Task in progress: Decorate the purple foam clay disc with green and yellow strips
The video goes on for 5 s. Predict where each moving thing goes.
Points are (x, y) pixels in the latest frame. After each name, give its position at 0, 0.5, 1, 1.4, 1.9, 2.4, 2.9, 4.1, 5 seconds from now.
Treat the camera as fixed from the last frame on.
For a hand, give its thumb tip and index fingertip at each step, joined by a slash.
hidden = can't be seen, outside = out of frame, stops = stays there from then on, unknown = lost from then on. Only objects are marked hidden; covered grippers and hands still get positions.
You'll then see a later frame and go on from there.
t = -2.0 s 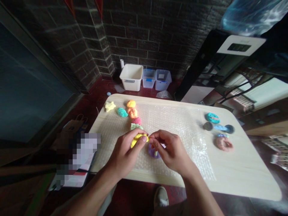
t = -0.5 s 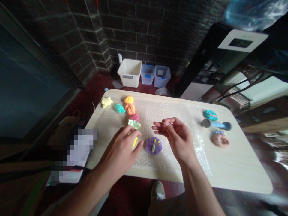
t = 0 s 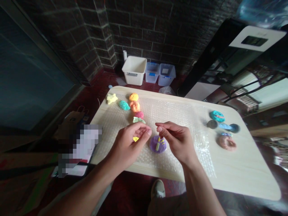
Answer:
left hand: (152, 131)/(152, 133) (154, 135)/(154, 135) (155, 134)/(156, 138) (155, 136)/(155, 138) (156, 137)/(157, 139) (158, 137)/(154, 138) (157, 134)/(155, 138) (156, 133)/(156, 136) (156, 135)/(154, 138)
right hand: (157, 129)/(156, 127) (154, 135)/(150, 133) (154, 136)/(151, 136) (156, 134)/(157, 137) (157, 137)/(153, 135) (156, 137)/(153, 136) (156, 137)/(152, 132) (155, 138)/(152, 132) (158, 138)/(155, 138)

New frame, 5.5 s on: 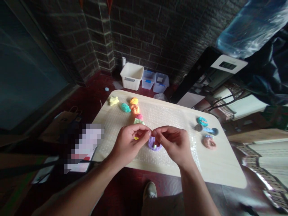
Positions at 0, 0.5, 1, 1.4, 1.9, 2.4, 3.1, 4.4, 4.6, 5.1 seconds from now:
left hand: (153, 132)/(153, 133) (157, 127)/(159, 127) (159, 128)/(160, 127) (160, 132)/(159, 129) (157, 127)/(157, 128) (156, 127)/(155, 130) (155, 128)/(154, 134) (157, 129)/(158, 130) stops
right hand: (153, 132)/(152, 136) (157, 128)/(154, 129) (159, 129)/(157, 128) (159, 128)/(158, 129) (158, 129)/(156, 126) (156, 133)/(154, 127) (157, 133)/(152, 128) (157, 131)/(155, 128) stops

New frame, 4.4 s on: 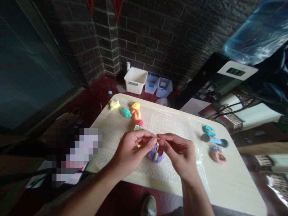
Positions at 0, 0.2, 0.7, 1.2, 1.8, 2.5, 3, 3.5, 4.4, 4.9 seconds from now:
left hand: (159, 141)/(159, 141) (159, 141)/(158, 140) (159, 142)/(158, 142) (161, 143)/(158, 142) (160, 143)/(158, 144) (163, 144)/(161, 151) (161, 144)/(160, 150) (161, 140)/(159, 140) (158, 139)/(157, 139) (158, 139)/(156, 139)
right hand: (159, 142)/(157, 138) (160, 141)/(158, 140) (159, 141)/(158, 141) (160, 141)/(159, 143) (159, 141)/(158, 142) (159, 141)/(156, 143) (162, 138)/(157, 134) (161, 138)/(156, 145) (158, 139)/(156, 147) (153, 144)/(150, 147)

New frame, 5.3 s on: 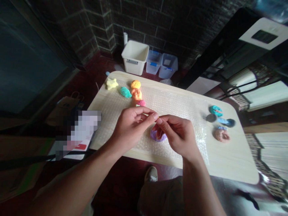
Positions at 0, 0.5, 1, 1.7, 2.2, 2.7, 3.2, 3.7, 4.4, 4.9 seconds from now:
left hand: (161, 116)/(159, 118) (160, 113)/(158, 116) (159, 113)/(159, 116) (163, 117)/(159, 117) (160, 116)/(159, 117) (163, 118)/(160, 120) (162, 118)/(162, 119) (165, 121)/(161, 122) (166, 123)/(164, 121) (166, 120)/(164, 120)
right hand: (157, 121)/(152, 126) (158, 121)/(154, 125) (161, 118)/(155, 121) (160, 120)/(158, 123) (164, 119)/(161, 123) (165, 123)/(161, 126) (164, 123)/(163, 127) (162, 125)/(161, 128) stops

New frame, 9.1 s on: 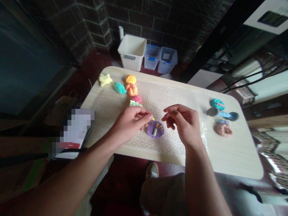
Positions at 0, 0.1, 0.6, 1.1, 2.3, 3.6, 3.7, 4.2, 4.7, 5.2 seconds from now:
small yellow clay strip: (153, 119) (153, 120) (154, 125) (154, 125) (154, 125) (154, 129) stops
left hand: (155, 115)/(153, 120) (154, 117)/(153, 121) (153, 119)/(153, 123) (152, 120)/(152, 123) (151, 120)/(152, 123) (153, 125)/(155, 127) (153, 125)/(155, 127) (151, 124)/(155, 126) (154, 129)/(156, 128) (154, 130)/(156, 128)
right hand: (167, 108)/(164, 113) (166, 108)/(163, 113) (164, 111)/(163, 115) (163, 112)/(161, 117) (163, 113)/(161, 118) (160, 118)/(160, 126) (160, 119)/(158, 125) (159, 123)/(156, 125) stops

